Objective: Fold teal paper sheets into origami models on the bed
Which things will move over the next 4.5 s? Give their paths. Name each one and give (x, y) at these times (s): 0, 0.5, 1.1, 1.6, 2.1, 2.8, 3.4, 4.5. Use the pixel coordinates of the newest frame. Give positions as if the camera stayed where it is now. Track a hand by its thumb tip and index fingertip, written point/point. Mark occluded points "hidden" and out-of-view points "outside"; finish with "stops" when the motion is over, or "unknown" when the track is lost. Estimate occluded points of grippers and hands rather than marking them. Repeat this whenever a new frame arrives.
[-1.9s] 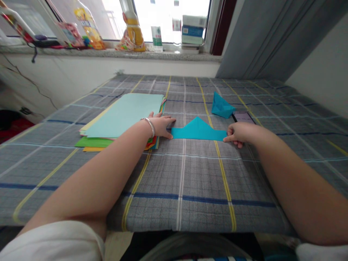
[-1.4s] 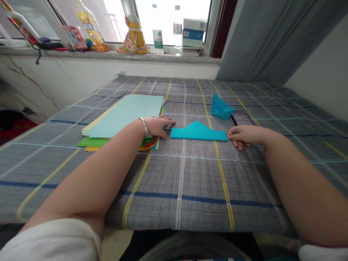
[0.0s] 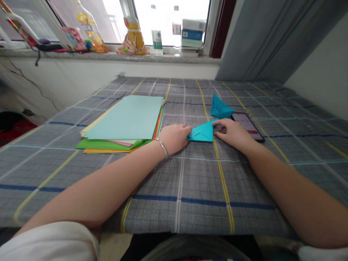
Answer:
left hand: (187, 140)/(187, 137) (190, 143)/(189, 135) (191, 133)/(192, 130) (187, 137)/(187, 133) (184, 144)/(188, 135) (182, 147)/(185, 145) (183, 149)/(192, 147) (183, 149)/(189, 148)
right hand: (216, 133)/(212, 127) (220, 130)/(214, 125) (203, 145)/(201, 141) (207, 145)/(201, 143) (195, 152)/(192, 148) (190, 144)/(194, 144) (194, 142)/(198, 143) (199, 149)/(195, 151)

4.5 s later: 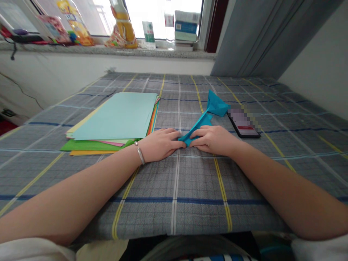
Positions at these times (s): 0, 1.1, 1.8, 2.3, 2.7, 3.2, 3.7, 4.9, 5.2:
flat folded teal paper sheet: (198, 128) (197, 131) (199, 128) (198, 129) (201, 129) (202, 129) (196, 116) (189, 120) (191, 125)
left hand: (178, 148)/(185, 147) (172, 151)/(180, 150) (179, 145)/(184, 139) (184, 149)/(189, 138) (186, 146)/(193, 139) (194, 143)/(192, 143) (180, 129)/(184, 120) (187, 139)/(195, 137) (193, 142)/(199, 139)
right hand: (195, 146)/(191, 148) (201, 145)/(196, 148) (196, 149)/(188, 145) (200, 145)/(194, 146) (205, 136)/(210, 134) (207, 128)/(206, 128) (211, 120)/(210, 120) (196, 131)/(190, 126) (199, 129)/(191, 118)

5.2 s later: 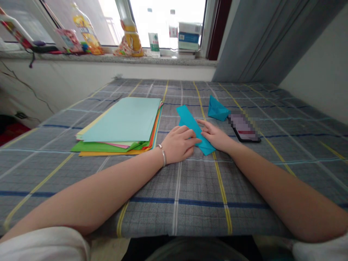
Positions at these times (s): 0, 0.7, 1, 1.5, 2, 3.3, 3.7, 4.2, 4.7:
flat folded teal paper sheet: (193, 129) (190, 133) (190, 136) (189, 133) (188, 132) (187, 131) (186, 131) stops
left hand: (195, 145)/(200, 142) (197, 144)/(198, 134) (189, 134)/(183, 122) (194, 146)/(204, 144) (193, 147)/(198, 148) (194, 149)/(205, 149) (196, 149)/(204, 148) (198, 152)/(207, 149) (194, 149)/(204, 149)
right hand: (200, 133)/(193, 123) (199, 138)/(193, 133) (205, 141)/(200, 140) (214, 147)/(214, 149) (208, 152)/(206, 145) (209, 146)/(213, 144) (212, 145)/(205, 148) (216, 144)/(210, 151) (222, 144)/(215, 150)

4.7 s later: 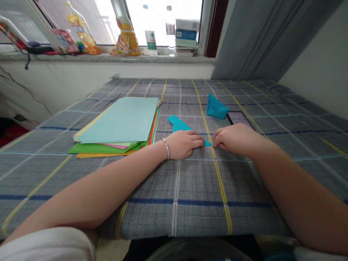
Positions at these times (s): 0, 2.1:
left hand: (193, 149)/(203, 148) (182, 119)/(171, 108)
right hand: (221, 142)/(214, 149) (202, 139)/(206, 138)

